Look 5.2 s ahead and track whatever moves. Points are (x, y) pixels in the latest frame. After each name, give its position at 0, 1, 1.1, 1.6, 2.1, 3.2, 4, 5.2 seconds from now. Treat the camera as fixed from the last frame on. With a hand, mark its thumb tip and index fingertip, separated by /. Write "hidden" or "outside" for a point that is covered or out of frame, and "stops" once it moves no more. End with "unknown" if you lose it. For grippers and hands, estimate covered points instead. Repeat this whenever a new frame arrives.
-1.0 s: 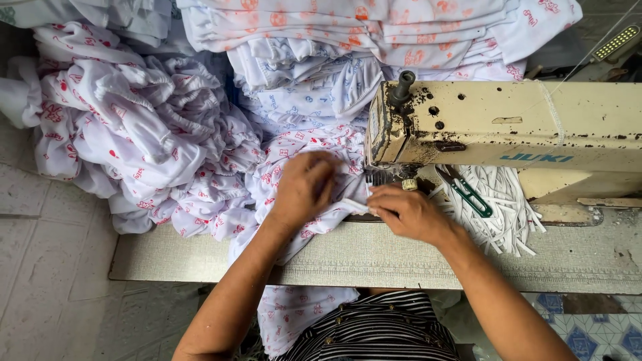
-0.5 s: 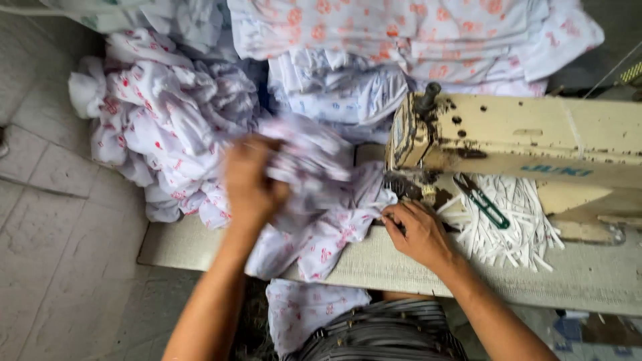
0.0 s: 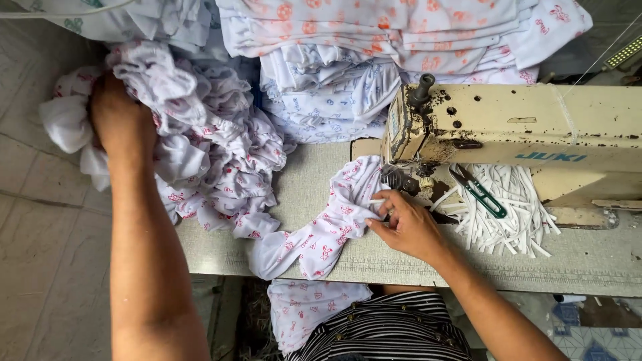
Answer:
white red-print baby garment: (329, 223) (352, 218) (340, 218) (323, 216) (333, 234) (315, 195) (324, 219) (323, 213)
left hand: (135, 80)/(120, 64) (320, 258)/(329, 227) (281, 245)/(302, 225) (383, 221)/(378, 220) (380, 310)/(404, 278) (354, 202)/(360, 199) (381, 231)/(392, 218) (381, 223)/(386, 216)
right hand: (373, 223)/(377, 200) (383, 263)/(386, 255) (375, 273)/(373, 259) (393, 284)/(394, 286) (406, 283)/(397, 255) (393, 210)/(383, 206) (390, 284)/(385, 275) (392, 260)/(383, 254)

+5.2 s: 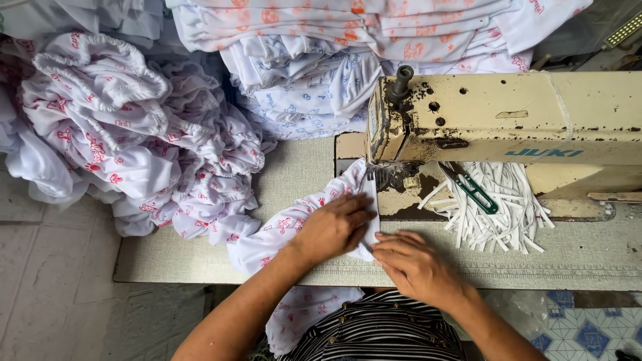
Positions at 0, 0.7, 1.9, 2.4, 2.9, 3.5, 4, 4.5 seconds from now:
white red-print baby garment: (306, 216) (299, 187) stops
white red-print fabric piece: (303, 311) (303, 311) (324, 294) (288, 310) (294, 324) (343, 342) (345, 298) (381, 255)
left hand: (366, 224)/(372, 216) (325, 224)/(331, 225) (312, 273)/(314, 276) (332, 350)/(331, 345) (198, 312)/(200, 305) outside/(462, 360) (384, 328)/(378, 267) (364, 195)/(365, 192)
right hand: (380, 262)/(370, 256) (355, 342)/(344, 333) (325, 275)/(337, 276) (300, 285)/(282, 293) (370, 345)/(345, 316) (375, 357)/(356, 345) (382, 345)/(371, 302) (395, 197)/(406, 202)

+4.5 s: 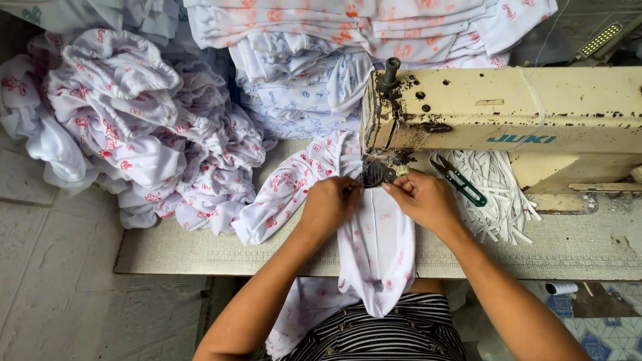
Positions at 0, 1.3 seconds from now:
left hand: (360, 190)/(361, 188) (303, 234)/(314, 236)
right hand: (388, 189)/(398, 194) (435, 223)/(428, 213)

